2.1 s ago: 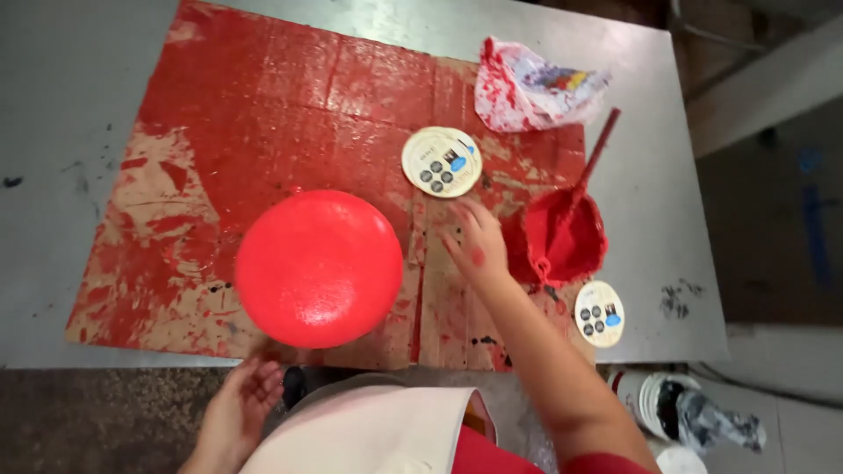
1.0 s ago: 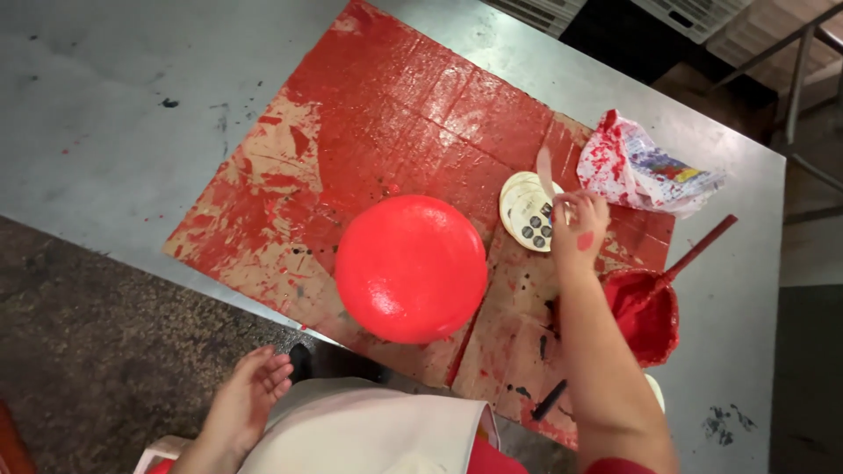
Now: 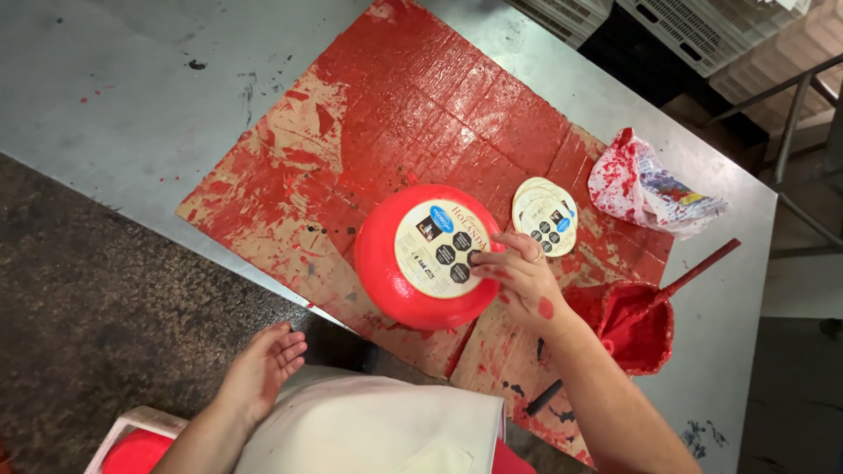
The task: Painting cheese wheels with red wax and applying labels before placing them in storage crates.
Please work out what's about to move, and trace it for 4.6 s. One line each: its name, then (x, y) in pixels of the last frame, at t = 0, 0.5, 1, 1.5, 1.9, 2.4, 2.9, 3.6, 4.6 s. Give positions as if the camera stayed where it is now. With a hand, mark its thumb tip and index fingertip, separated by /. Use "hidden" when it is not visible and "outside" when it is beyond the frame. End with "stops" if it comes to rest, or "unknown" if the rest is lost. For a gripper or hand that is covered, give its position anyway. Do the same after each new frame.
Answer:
left hand: (285, 329)/(285, 326) (280, 325)/(283, 322) (264, 321)/(267, 318) (261, 313)/(265, 310) stops
right hand: (495, 276)/(474, 270) (444, 248)/(455, 213) (451, 225)/(502, 195) (409, 220)/(448, 185) (476, 219)/(498, 207) (407, 274)/(452, 223) (479, 254)/(523, 223) (477, 211)/(506, 174) (508, 202)/(497, 141)

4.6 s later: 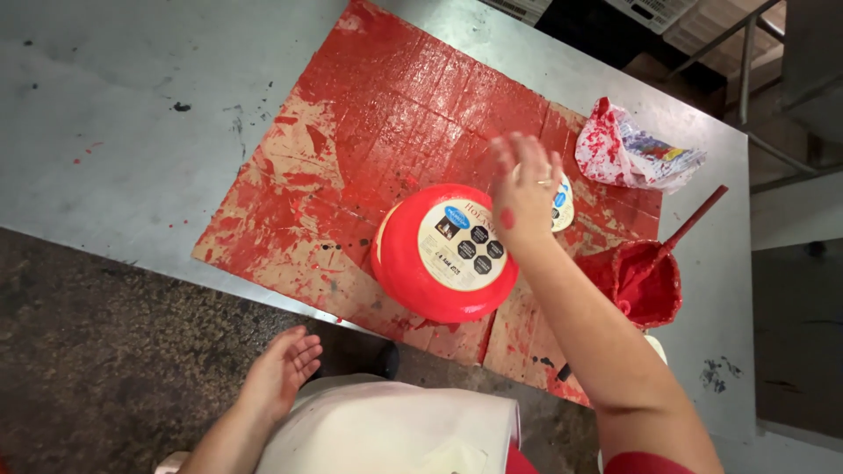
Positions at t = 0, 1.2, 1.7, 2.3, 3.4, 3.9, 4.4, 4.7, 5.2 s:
red waxed cheese wheel: (449, 253) (449, 253) (449, 253) (449, 253) (457, 252) (432, 222) (210, 210) outside outside
round paper cheese label: (464, 244) (461, 245) (459, 242) (467, 245) (469, 243) (449, 222) (223, 212) outside outside
left hand: (297, 333)/(300, 330) (270, 333)/(274, 330) (262, 325)/(269, 323) (266, 312)/(274, 311) (377, 197)/(413, 196) (374, 197)/(407, 210) (54, 230)/(100, 205) outside outside
right hand: (515, 191)/(497, 136) (455, 204)/(489, 154) (433, 261)/(480, 197) (493, 231)/(545, 185) (544, 230)/(503, 242) unknown

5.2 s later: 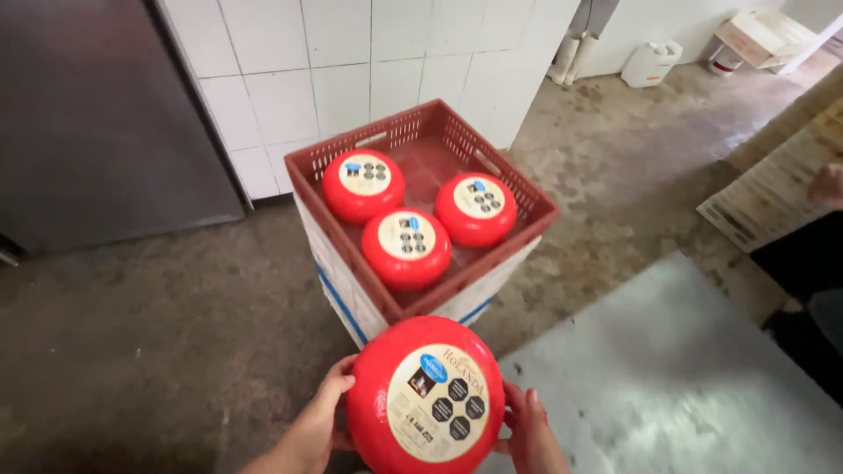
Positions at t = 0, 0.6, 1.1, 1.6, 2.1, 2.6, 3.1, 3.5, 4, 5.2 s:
red waxed cheese wheel: (425, 396) (427, 187) (430, 145) stops
round paper cheese label: (437, 402) (436, 190) (436, 143) stops
left hand: (347, 379)/(364, 360) (385, 141)/(397, 154) (404, 98)/(404, 124) (400, 115)/(389, 127) (305, 211)/(293, 194) (237, 444)/(228, 437) outside outside outside outside
right hand: (532, 388)/(492, 378) (491, 190)/(475, 197) (480, 135)/(470, 151) (464, 128)/(474, 140) (449, 228)/(456, 220) (382, 325)/(383, 320) (301, 410)/(292, 401) outside outside outside

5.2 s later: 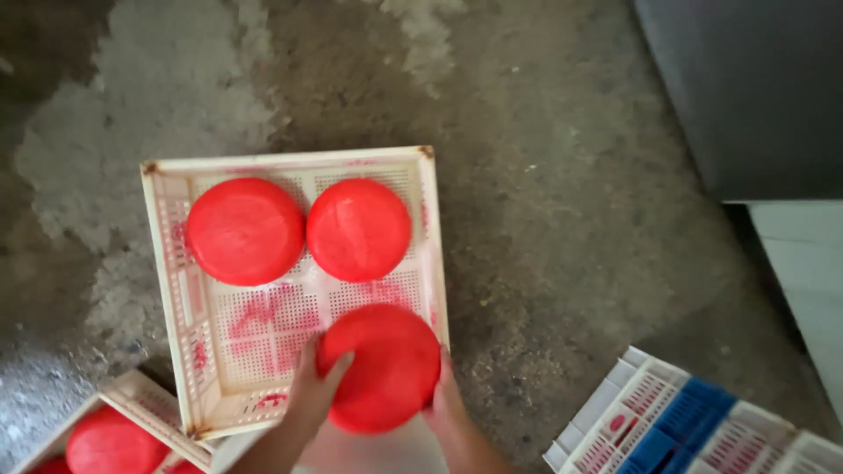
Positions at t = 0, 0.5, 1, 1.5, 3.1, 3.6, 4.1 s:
half-waxed cheese wheel: (379, 366) outside outside outside hidden hidden hidden

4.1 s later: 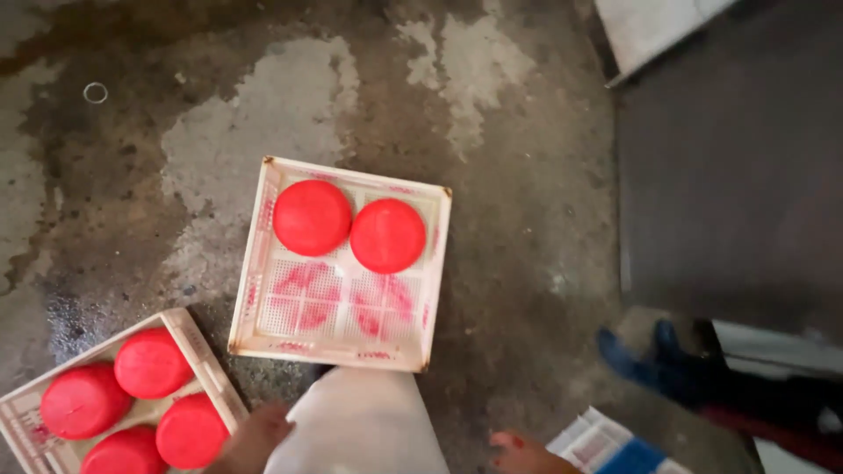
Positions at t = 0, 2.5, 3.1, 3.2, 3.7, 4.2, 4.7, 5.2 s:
half-waxed cheese wheel: (387, 236) outside outside outside outside outside hidden hidden
right hand: (489, 449)/(488, 440) outside outside outside outside outside outside outside

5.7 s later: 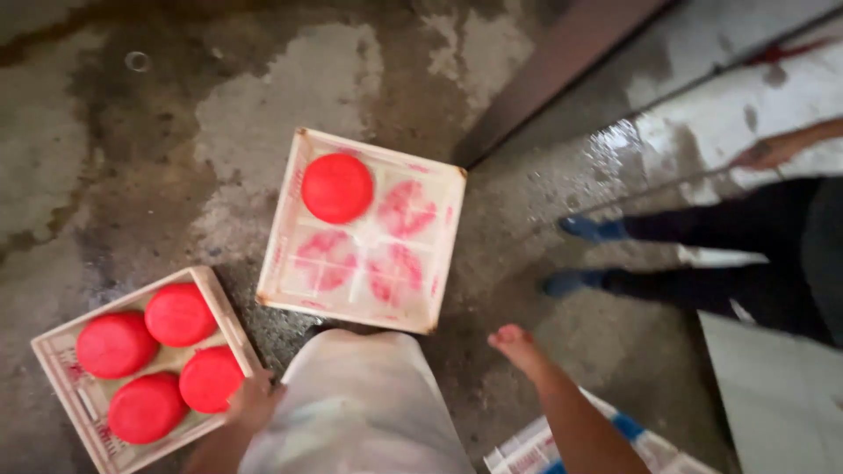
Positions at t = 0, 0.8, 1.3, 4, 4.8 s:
half-waxed cheese wheel: (337, 187) (333, 187) (334, 192) outside outside
left hand: (287, 386)/(275, 375) (321, 369)/(299, 364) (323, 349)/(301, 334) outside outside
right hand: (490, 338)/(501, 331) (338, 202)/(322, 167) (331, 210)/(318, 171) outside outside

